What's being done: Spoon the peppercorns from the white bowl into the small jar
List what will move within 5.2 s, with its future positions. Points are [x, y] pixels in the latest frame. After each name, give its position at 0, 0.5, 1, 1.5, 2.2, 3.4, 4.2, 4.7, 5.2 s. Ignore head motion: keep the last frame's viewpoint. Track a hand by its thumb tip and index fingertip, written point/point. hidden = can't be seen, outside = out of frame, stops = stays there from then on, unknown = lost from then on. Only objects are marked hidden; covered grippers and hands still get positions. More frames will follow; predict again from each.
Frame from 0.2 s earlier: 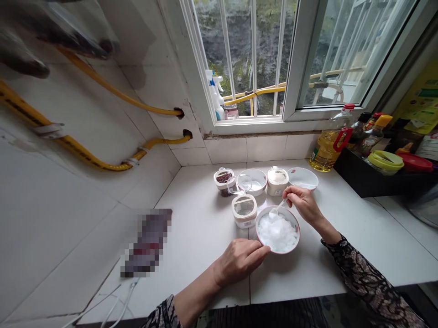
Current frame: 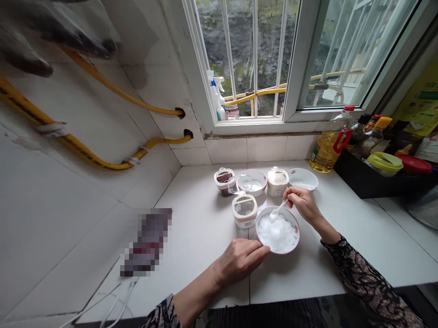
small white plastic spoon: [280, 207] [280, 208] [279, 208] [263, 199] [276, 206] [280, 208] [274, 201] [254, 207] [278, 208]
right hand: [289, 195]/[285, 201] [287, 198]/[283, 203] [286, 197]/[283, 201] [277, 193]/[272, 194] [283, 201]/[277, 206] [287, 197]/[282, 202] [284, 194]/[280, 196] [269, 204]/[260, 209] [283, 201]/[279, 207]

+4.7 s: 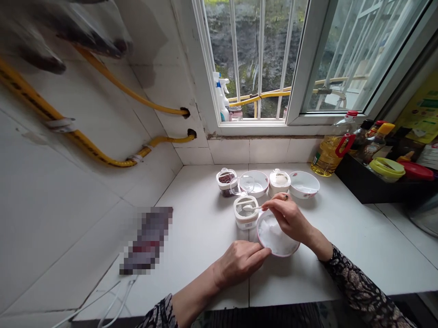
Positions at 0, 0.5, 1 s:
small white plastic spoon: [256, 209] [279, 211] [281, 209]
right hand: [271, 206]/[262, 210] [285, 204]/[281, 210] [291, 198]/[287, 202]

